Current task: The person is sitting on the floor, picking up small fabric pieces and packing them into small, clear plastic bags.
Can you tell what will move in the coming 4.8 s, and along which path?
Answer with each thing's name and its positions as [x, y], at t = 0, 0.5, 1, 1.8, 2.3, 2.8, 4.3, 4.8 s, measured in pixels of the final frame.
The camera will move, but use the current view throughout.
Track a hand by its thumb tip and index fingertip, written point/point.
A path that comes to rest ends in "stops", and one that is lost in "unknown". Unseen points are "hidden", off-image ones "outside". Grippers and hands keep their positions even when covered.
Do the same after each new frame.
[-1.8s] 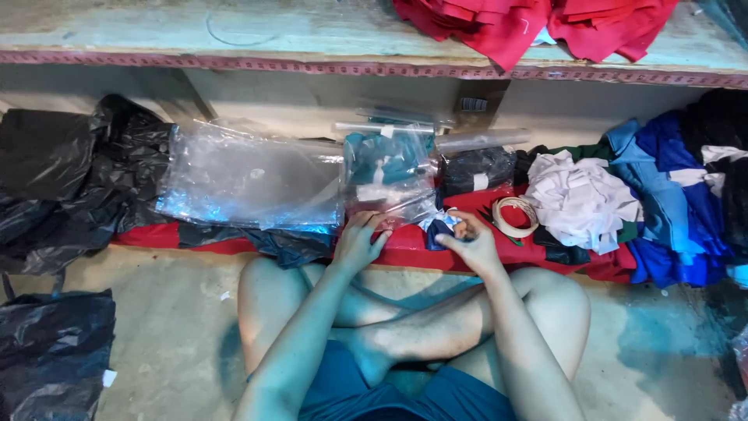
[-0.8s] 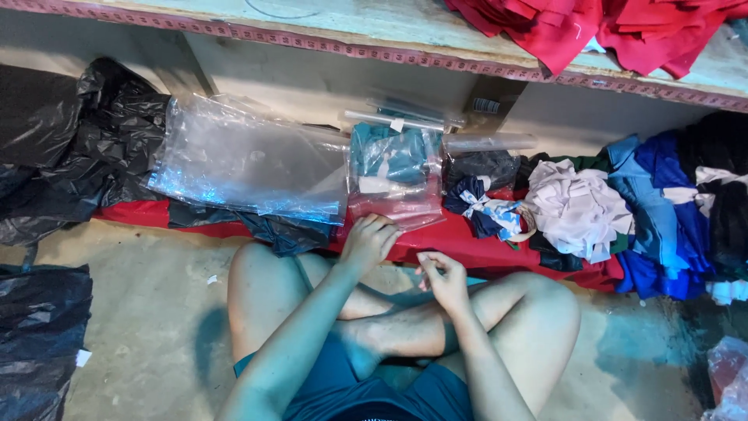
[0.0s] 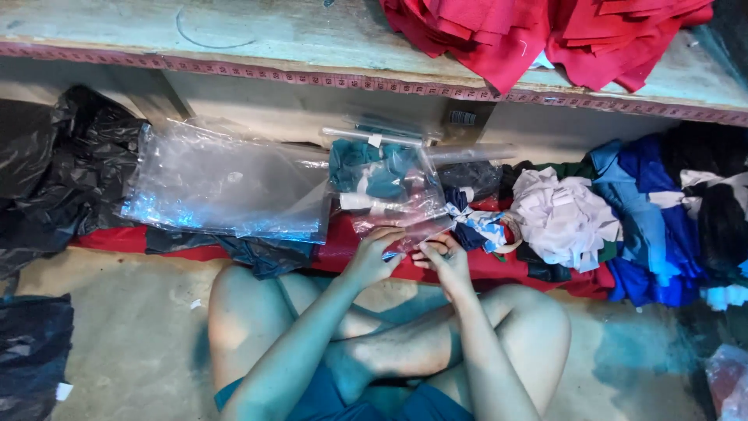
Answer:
left hand: [404, 256]/[407, 236] [396, 253]/[399, 249] [384, 249]/[398, 235] [385, 251]/[396, 236] [383, 250]/[397, 236] [384, 250]/[398, 235] [392, 255]/[400, 237] [391, 255]/[402, 237]
right hand: [423, 246]/[427, 239] [447, 247]/[457, 243] [405, 251]/[403, 240] [408, 248]/[404, 243] [413, 246]/[409, 243] [408, 249]/[404, 246] stops

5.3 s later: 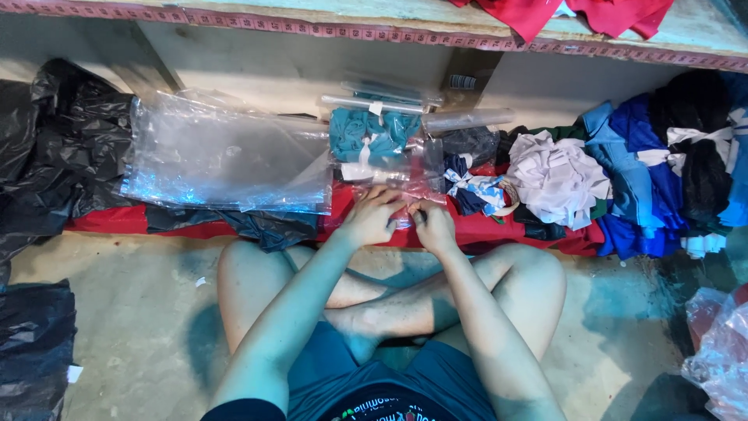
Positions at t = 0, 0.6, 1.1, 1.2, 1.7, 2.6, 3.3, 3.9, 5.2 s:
right hand: [415, 213]/[409, 212] [406, 221]/[401, 220] [411, 217]/[406, 215] [411, 217]/[406, 217] [404, 222]/[406, 216] [403, 224]/[403, 220] [404, 218]/[401, 217] stops

